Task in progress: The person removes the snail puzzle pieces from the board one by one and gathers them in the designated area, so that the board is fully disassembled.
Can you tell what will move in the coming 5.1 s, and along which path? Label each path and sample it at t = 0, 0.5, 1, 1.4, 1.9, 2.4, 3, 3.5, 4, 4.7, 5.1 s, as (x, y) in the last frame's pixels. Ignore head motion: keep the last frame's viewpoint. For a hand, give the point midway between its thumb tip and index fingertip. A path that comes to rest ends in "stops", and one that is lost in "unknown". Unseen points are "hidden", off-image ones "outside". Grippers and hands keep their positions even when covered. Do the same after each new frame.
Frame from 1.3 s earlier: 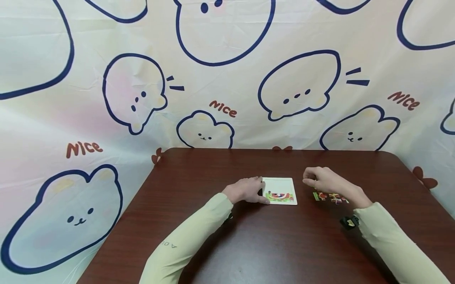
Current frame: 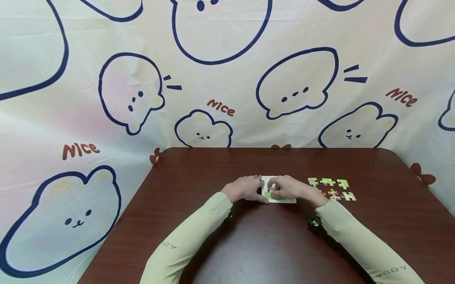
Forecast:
green corner puzzle piece: (268, 195) (268, 195) (269, 195) (268, 194) (268, 194) (276, 193) (304, 194) (317, 203) (323, 209) stops
right hand: (265, 193) (264, 194) (265, 192) (265, 192) (266, 192) (273, 190) (301, 191) (312, 198) (317, 202) (311, 197) (298, 192)

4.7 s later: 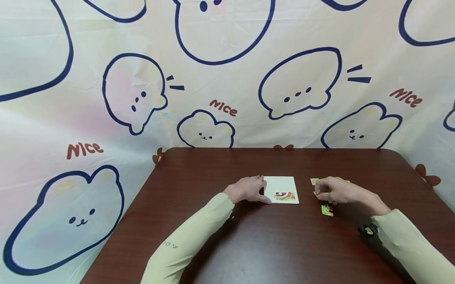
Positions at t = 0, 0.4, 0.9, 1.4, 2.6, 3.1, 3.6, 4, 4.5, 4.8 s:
red and white patterned edge puzzle piece: (281, 196) (281, 196) (281, 196) (281, 196) (280, 196) (280, 195) (281, 195) (285, 192) (306, 192) (318, 193)
right hand: (313, 197) (301, 193) (286, 191) (278, 194) (279, 197) (279, 196) (279, 195) (285, 192) (307, 193) (318, 195)

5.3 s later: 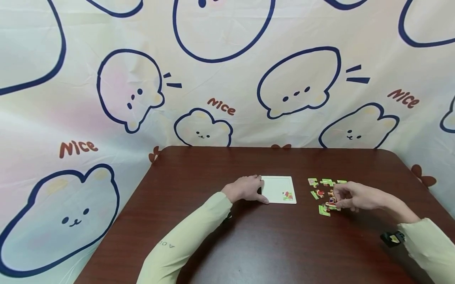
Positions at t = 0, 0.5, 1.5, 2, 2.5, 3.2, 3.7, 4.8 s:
red and white patterned edge puzzle piece: (333, 204) (340, 211) stops
orange and green corner puzzle piece: (288, 195) (288, 195) (288, 195) (288, 195) (288, 195) (288, 195) (288, 194) (334, 196)
right hand: (333, 204) (338, 209) (315, 198) (293, 193) (284, 193) (282, 195) (283, 192) (328, 196)

